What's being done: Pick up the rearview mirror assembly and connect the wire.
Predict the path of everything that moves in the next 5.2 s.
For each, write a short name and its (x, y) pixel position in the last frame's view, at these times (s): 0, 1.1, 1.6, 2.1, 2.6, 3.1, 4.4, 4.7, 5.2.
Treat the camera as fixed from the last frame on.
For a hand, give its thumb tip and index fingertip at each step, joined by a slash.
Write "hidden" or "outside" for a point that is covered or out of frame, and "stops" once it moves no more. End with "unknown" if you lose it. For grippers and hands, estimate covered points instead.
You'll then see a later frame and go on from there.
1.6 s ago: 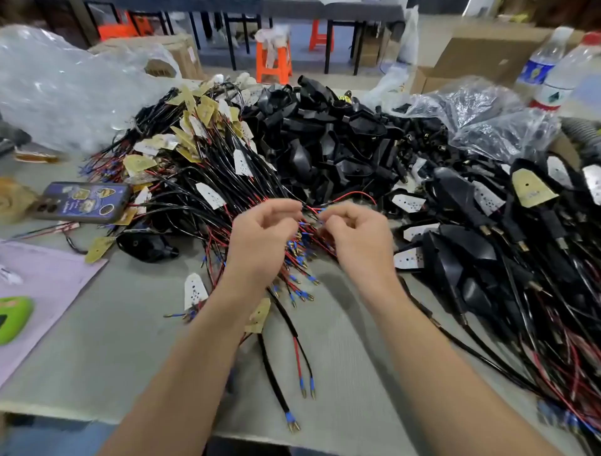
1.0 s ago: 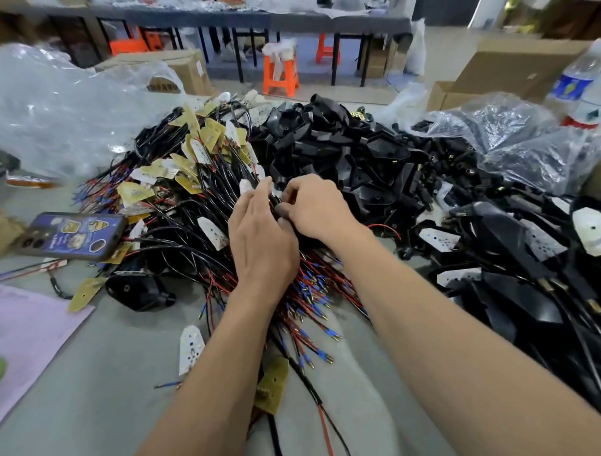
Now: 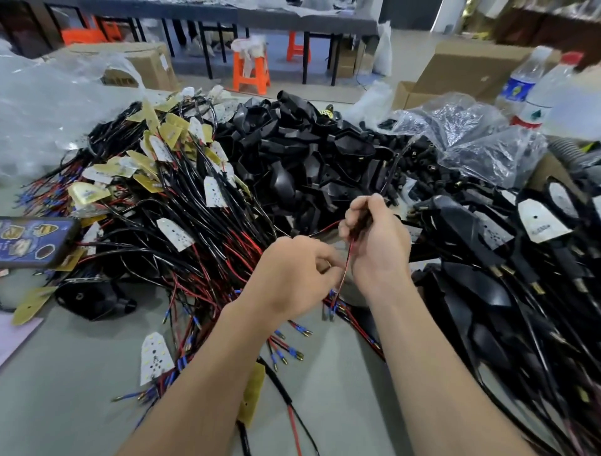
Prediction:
LED board with black cable and red lead: (376, 197) (390, 185) (345, 180) (245, 273) (232, 314) (202, 378) (345, 229) (353, 238) (387, 175)
black plastic mirror housing: hidden (305, 184) (295, 231) (282, 201) (256, 208) (206, 246) (283, 219) (279, 240) (282, 253)
yellow-backed LED board with black cable: (250, 400) (250, 400) (250, 400) (250, 400) (250, 400) outside (297, 276) (283, 295) (286, 315)
left hand: (341, 268)/(347, 268) (300, 201)/(302, 201) (295, 233)/(308, 226) (274, 208)/(282, 204) (250, 215)/(256, 210) (199, 260)/(198, 249) (294, 229)/(292, 203) (277, 245)/(289, 237) (269, 237)/(287, 258)
right hand: (368, 196)/(353, 206) (354, 217)/(347, 217) (337, 221)/(328, 225) (249, 388)/(256, 340) (276, 344)/(295, 328) (228, 427)/(242, 369) (305, 244)/(306, 240) (347, 223)/(320, 226) (336, 212)/(336, 212)

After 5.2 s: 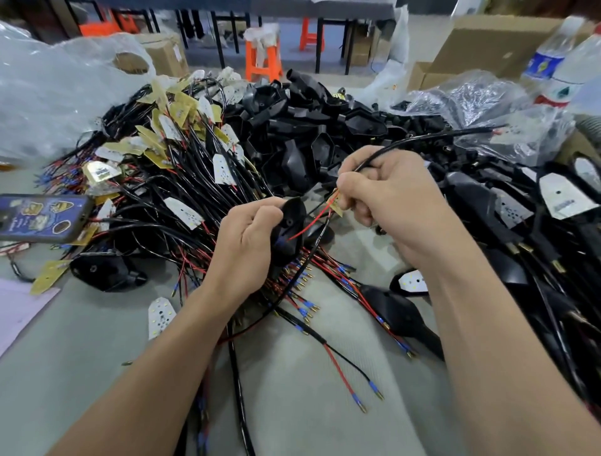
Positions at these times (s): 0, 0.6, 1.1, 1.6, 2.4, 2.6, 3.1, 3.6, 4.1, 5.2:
LED board with black cable and red lead: (396, 145) (385, 168) (387, 201) (405, 202) (362, 186) (333, 164) (338, 172) (351, 169) (329, 177) (342, 178)
black plastic mirror housing: (287, 228) (288, 209) (295, 204) (313, 226) (307, 201) (294, 184) (292, 166) (305, 162) (323, 163) (388, 156)
yellow-backed LED board with black cable: (289, 287) (290, 284) (286, 292) (295, 309) (298, 305) (298, 306) (315, 317) stops
left hand: (274, 212)/(292, 234) (297, 205)/(293, 193) (297, 203)/(293, 195) (289, 230)/(300, 221) (246, 187)/(259, 180) (221, 179)/(233, 169) (246, 188)/(260, 178) (277, 225)/(302, 201) (268, 225)/(295, 217) (239, 201)/(263, 196)
right hand: (342, 186)/(342, 185) (328, 201)/(325, 204) (321, 217)/(322, 208) (337, 206)/(341, 194) (326, 217)/(323, 214) (344, 204)/(342, 200) (284, 219)/(299, 202) (314, 190)/(304, 167) (310, 164)/(312, 150) (381, 146)/(375, 145)

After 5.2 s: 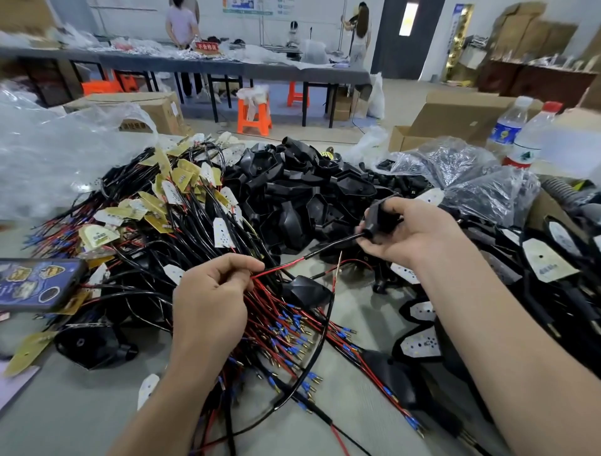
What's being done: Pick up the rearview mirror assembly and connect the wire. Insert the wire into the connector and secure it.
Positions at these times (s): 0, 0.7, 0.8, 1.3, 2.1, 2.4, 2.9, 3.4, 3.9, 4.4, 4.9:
LED board with black cable and red lead: (338, 243) (357, 326) (346, 327) (369, 319) (332, 280) (325, 252) (331, 220) (327, 295) (302, 300) (310, 328) (311, 331)
black plastic mirror housing: (379, 220) (321, 253) (316, 259) (293, 259) (265, 247) (236, 239) (287, 258) (355, 375) (373, 408) (376, 416) (377, 423)
left hand: (239, 267)/(263, 263) (327, 263)/(335, 250) (324, 268)/(329, 256) (299, 246)/(293, 238) (269, 249)/(274, 240) (234, 243)/(238, 234) (295, 283)/(278, 256) (288, 255)/(305, 257) (285, 248)/(295, 244) (287, 263)/(291, 248) (287, 268)/(294, 251)
right hand: (373, 211)/(367, 210) (324, 255)/(322, 244) (314, 268)/(312, 252) (338, 277)/(327, 288) (326, 286)/(322, 274) (328, 266)/(331, 286) (351, 195)/(332, 202) (329, 283)/(303, 276) (317, 330)/(286, 331) (395, 216)/(402, 220) (417, 246)/(420, 247)

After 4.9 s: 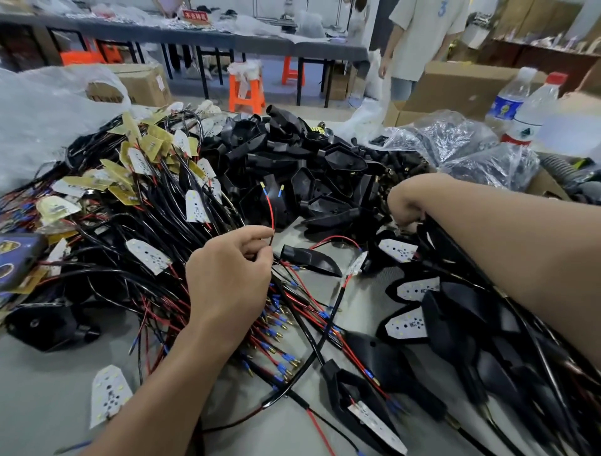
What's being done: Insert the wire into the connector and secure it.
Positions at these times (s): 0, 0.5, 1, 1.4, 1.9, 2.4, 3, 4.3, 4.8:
LED board with black cable and red lead: (291, 310) (297, 311) (307, 322) (311, 330) (303, 324) (301, 328) (310, 323) (319, 325) (319, 328)
black plastic mirror housing: (358, 406) (360, 406) (365, 421) (366, 424) (369, 424) (373, 428) (375, 427) (373, 439) (379, 440)
black connector stem with brass thread: hidden (344, 183) (333, 238) (345, 237) (337, 241) (321, 246) (310, 251) (337, 246) (332, 248)
left hand: (266, 243)/(274, 225) (278, 249)/(289, 237) (293, 252)/(295, 252) (285, 254)/(300, 239) (290, 256)/(304, 244) (301, 259)/(302, 236) (300, 271)/(297, 216) (297, 256)/(305, 263) (296, 260)/(303, 275)
right hand: (408, 225)/(411, 225) (343, 180)/(338, 174) (348, 230)/(343, 226) (346, 246)/(348, 224) (338, 251)/(338, 229) (324, 254)/(323, 231) (315, 248)/(315, 238) (361, 225)/(338, 237) (357, 226)/(335, 237)

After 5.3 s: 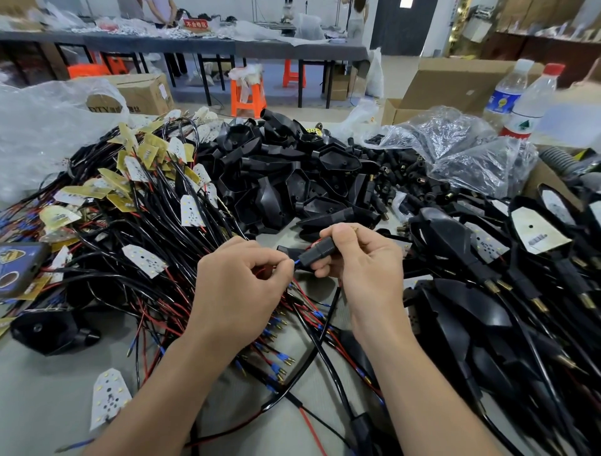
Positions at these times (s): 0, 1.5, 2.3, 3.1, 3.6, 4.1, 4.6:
LED board with black cable and red lead: (312, 334) (322, 322) (325, 322) (313, 330) (309, 334) (328, 221) (325, 220)
black plastic mirror housing: (371, 439) (367, 433) (376, 430) (360, 445) (326, 431) (270, 317) (263, 316)
black connector stem with brass thread: (318, 251) (308, 248) (321, 249) (325, 265) (307, 269) (304, 253) (303, 251)
left hand: (284, 264)/(293, 275) (290, 258)/(295, 255) (298, 262)/(296, 271) (326, 268)/(326, 291) (317, 277)/(284, 309) (299, 254)/(314, 282) (299, 247)/(324, 265)
right hand: (338, 226)/(321, 238) (324, 230)/(310, 232) (336, 228)/(317, 229) (337, 218)/(323, 218) (332, 181)/(316, 193) (387, 168)/(385, 159) (296, 254)/(279, 252)

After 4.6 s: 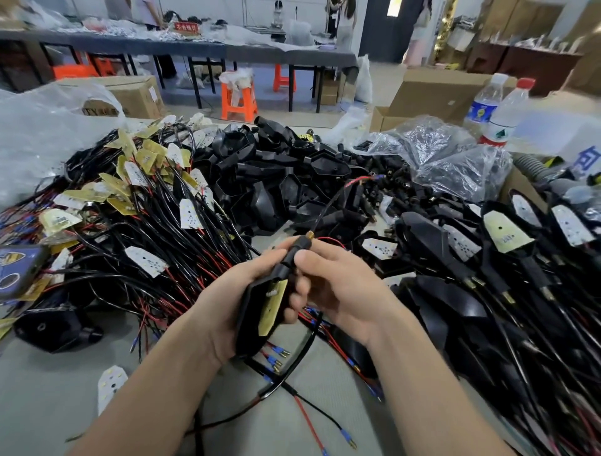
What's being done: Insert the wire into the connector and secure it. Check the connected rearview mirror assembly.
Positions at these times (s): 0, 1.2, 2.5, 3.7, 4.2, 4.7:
LED board with black cable and red lead: (317, 222) (372, 232) (371, 245) (357, 218) (327, 231) (578, 235)
black plastic mirror housing: (261, 310) (280, 266) (272, 266) (266, 249) (245, 248) (450, 193)
black connector stem with brass thread: (298, 250) (324, 244) (321, 255) (312, 231) (285, 233) (511, 212)
left hand: (294, 247)/(317, 263) (263, 237)/(274, 251) (263, 255)/(265, 231) (264, 237)/(273, 233) (250, 228)/(257, 236) (415, 203)/(413, 187)
right hand: (292, 253)/(276, 251) (327, 229)/(317, 248) (324, 235)/(338, 276) (326, 214)/(335, 270) (301, 230)/(319, 245) (548, 228)/(591, 272)

